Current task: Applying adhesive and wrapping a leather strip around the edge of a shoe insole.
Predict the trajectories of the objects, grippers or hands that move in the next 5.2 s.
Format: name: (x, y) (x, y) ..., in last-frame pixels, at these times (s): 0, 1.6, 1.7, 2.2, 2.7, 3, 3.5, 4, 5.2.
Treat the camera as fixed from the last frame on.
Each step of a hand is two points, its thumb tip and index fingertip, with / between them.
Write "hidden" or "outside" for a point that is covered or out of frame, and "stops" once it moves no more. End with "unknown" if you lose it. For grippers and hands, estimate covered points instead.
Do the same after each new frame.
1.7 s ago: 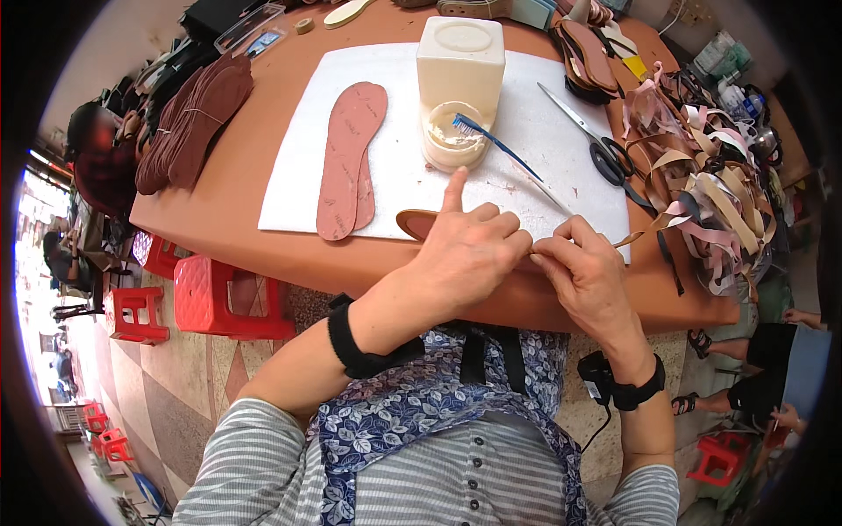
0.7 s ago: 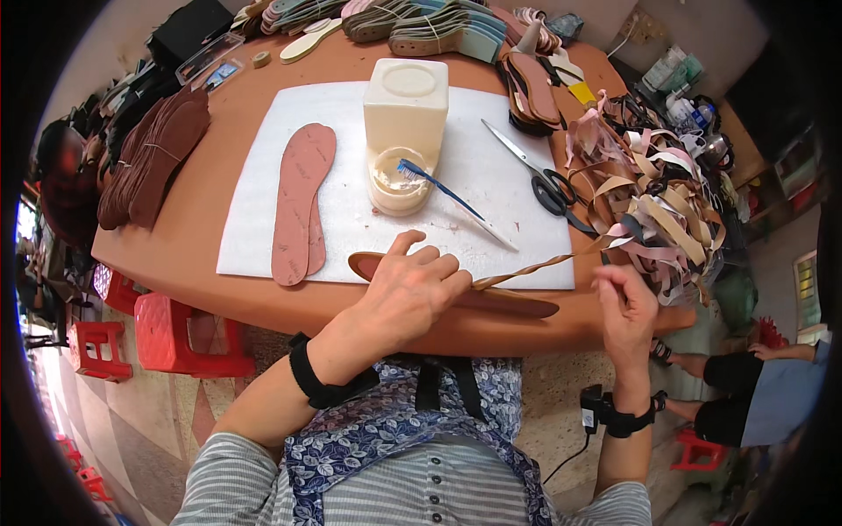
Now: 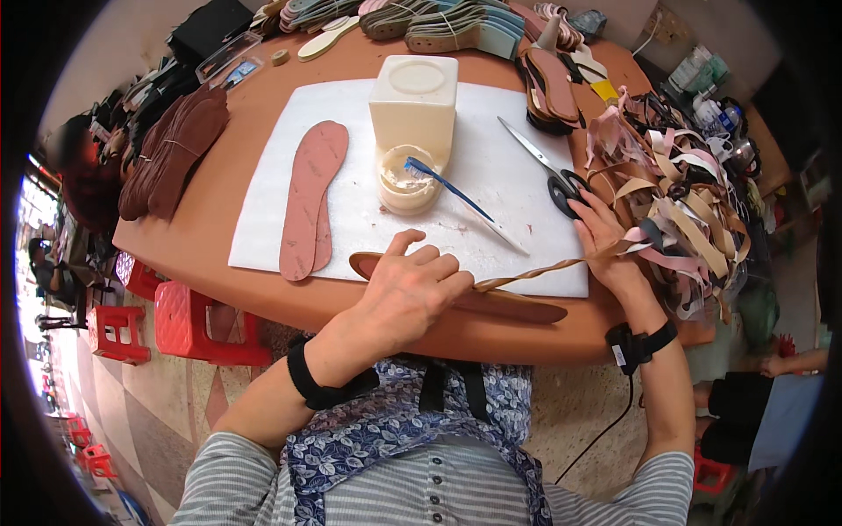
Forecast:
pink insole with tan edge trim: (467, 296) (458, 285) (455, 285) (454, 287) (454, 289) (453, 290) (454, 290) (453, 290) (396, 281)
black-handled scissors: (555, 174) (547, 375) (542, 369) (523, 357) (518, 349) (509, 344) (513, 343) (508, 335) (558, 224)
tan leather strip: (542, 270) (512, 281) (509, 281) (512, 280) (513, 283) (513, 281) (515, 282) (513, 283) (499, 312)
left hand: (444, 289)/(460, 283) (453, 286)/(454, 282) (450, 287)/(452, 281) (451, 299)/(460, 286) (450, 301)/(466, 281) (450, 305)/(466, 283) (452, 306)/(466, 285) (454, 311)/(458, 301) (366, 280)/(379, 267)
right hand: (579, 222)/(574, 200) (541, 440)/(572, 376) (535, 429)/(568, 366) (518, 413)/(550, 353) (518, 403)/(547, 346) (501, 398)/(532, 347) (510, 388)/(526, 354) (504, 377)/(523, 342) (569, 245)/(581, 221)

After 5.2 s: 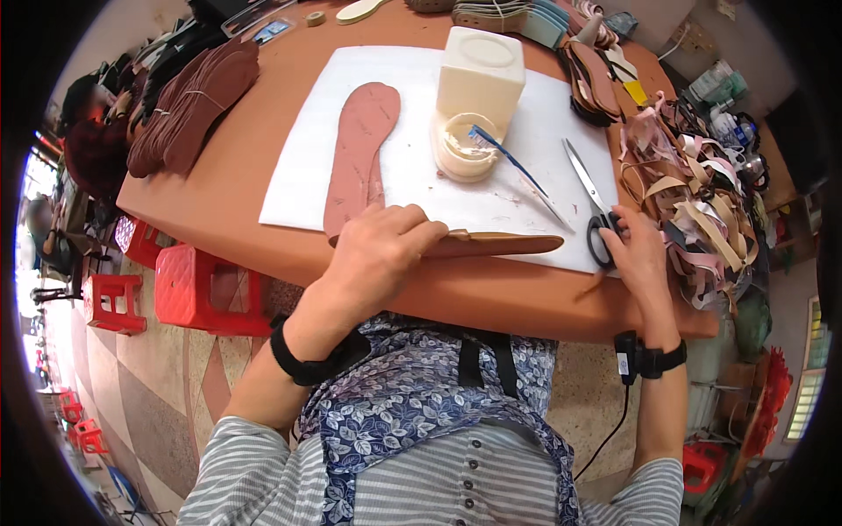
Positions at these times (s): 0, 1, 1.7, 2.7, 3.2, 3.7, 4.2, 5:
pink insole with tan edge trim: (454, 246) (463, 258) (463, 260) (466, 254) (454, 235) (447, 210) (433, 213) (432, 209)
left hand: (421, 244)/(438, 231) (437, 255)/(443, 246) (443, 250)/(440, 247) (443, 241)/(442, 241) (413, 210)/(413, 177) (380, 199)/(360, 167) (374, 201)/(343, 171) (537, 336)/(529, 328)
right hand: (606, 230)/(616, 209) (477, 238)/(482, 248) (481, 239)/(482, 233) (483, 242)/(485, 223) (538, 247)/(537, 247) (525, 244)/(513, 247) (499, 232)/(490, 236) (508, 130)/(485, 131)

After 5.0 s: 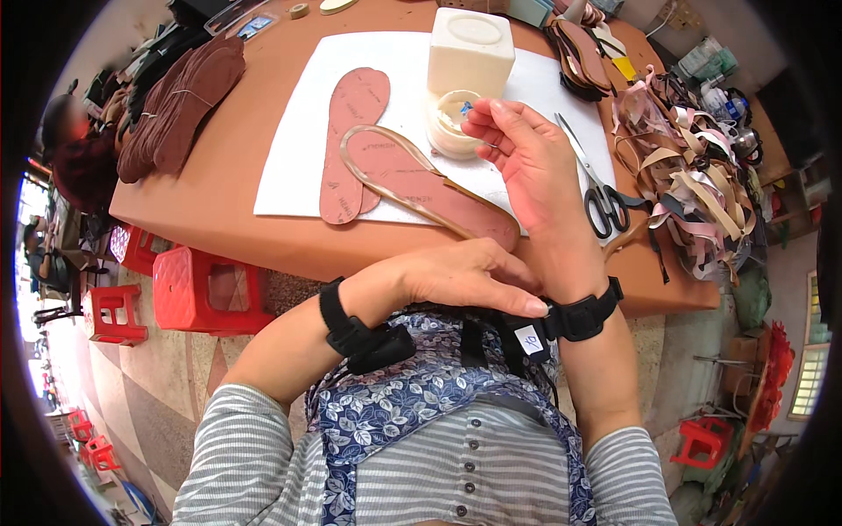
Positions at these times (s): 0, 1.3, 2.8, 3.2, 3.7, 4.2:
pink insole with tan edge trim: (428, 191) (428, 191) (454, 236) (451, 238) (465, 238) (461, 234)
blue toothbrush: (467, 110) (467, 110) (467, 110) (467, 110) (467, 110) (509, 131)
left hand: (540, 309)/(531, 304) (374, 87)/(407, 88) (450, 222)/(451, 212) (449, 221)/(447, 212) (461, 221)/(458, 214) (461, 218)/(458, 213)
right hand: (498, 103)/(475, 106) (436, 247)/(429, 237) (498, 224)/(502, 221) (475, 222)/(484, 219) (508, 188)/(511, 174) (537, 166)/(536, 154)

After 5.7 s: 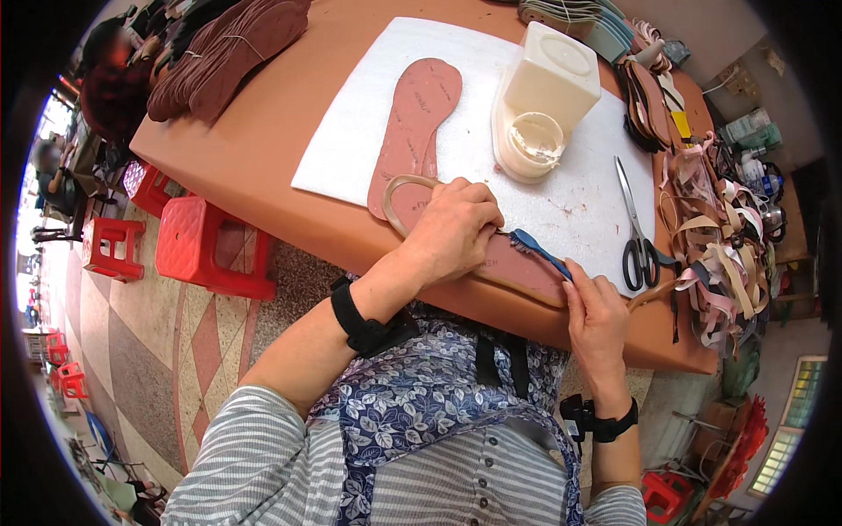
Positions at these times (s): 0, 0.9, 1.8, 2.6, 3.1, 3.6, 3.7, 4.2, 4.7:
blue toothbrush: (546, 256) (592, 194) (567, 165) stops
left hand: (491, 229)/(496, 226) (488, 235)/(506, 226) (493, 252)/(509, 240) (495, 269)/(510, 247) (489, 260)/(502, 238) (493, 274)/(503, 237) (493, 273)/(503, 236) (484, 269)/(497, 227) (436, 289)/(458, 253)
right hand: (567, 286)/(568, 263) (605, 234)/(604, 213) (530, 277)/(539, 238) (523, 285)/(525, 246) (528, 283)/(530, 251) (532, 283)/(536, 253) (534, 285)/(539, 255) (548, 295)/(560, 263) (540, 317)/(551, 282)

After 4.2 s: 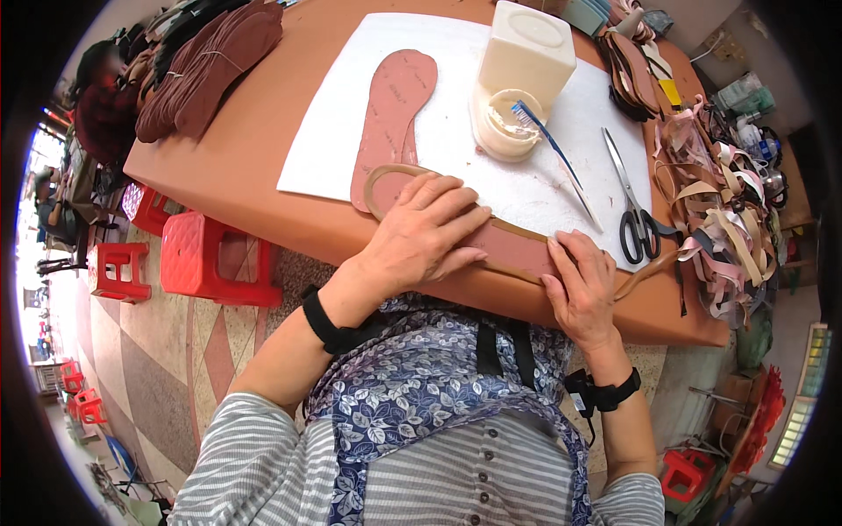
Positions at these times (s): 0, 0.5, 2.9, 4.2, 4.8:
pink insole with tan edge trim: (495, 242) (476, 238) stops
left hand: (474, 254)/(483, 210) (429, 279)/(446, 240) (410, 245)/(397, 185) (417, 252)/(424, 190) (390, 220)/(393, 189)
right hand: (545, 276)/(554, 242) (539, 299)/(546, 262) (525, 290)/(551, 233) (524, 286)/(549, 236) (573, 273)/(578, 257)

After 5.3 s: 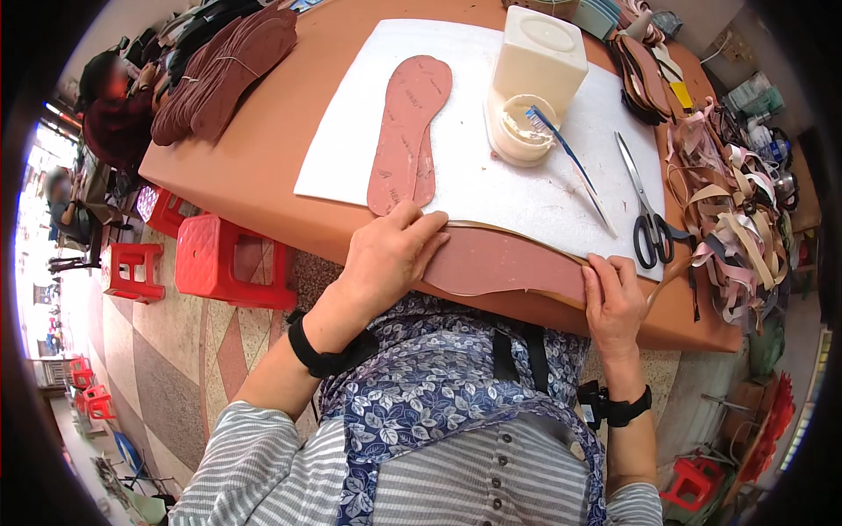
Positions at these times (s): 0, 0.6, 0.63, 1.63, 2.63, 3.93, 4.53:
pink insole with tan edge trim: (493, 263) (500, 265) (500, 265) (501, 271) (521, 273) stops
left hand: (440, 236)/(440, 216) (445, 252)/(463, 226) (444, 253)/(464, 226) (450, 261)/(474, 232) (504, 291)/(526, 244) (512, 285)/(525, 250) (505, 308)/(520, 241)
right hand: (586, 270)/(593, 257) (583, 277)/(588, 258) (581, 279)/(587, 258) (568, 291)/(575, 266) (555, 290)/(561, 259) (544, 281)/(547, 253) (541, 294)/(551, 252)

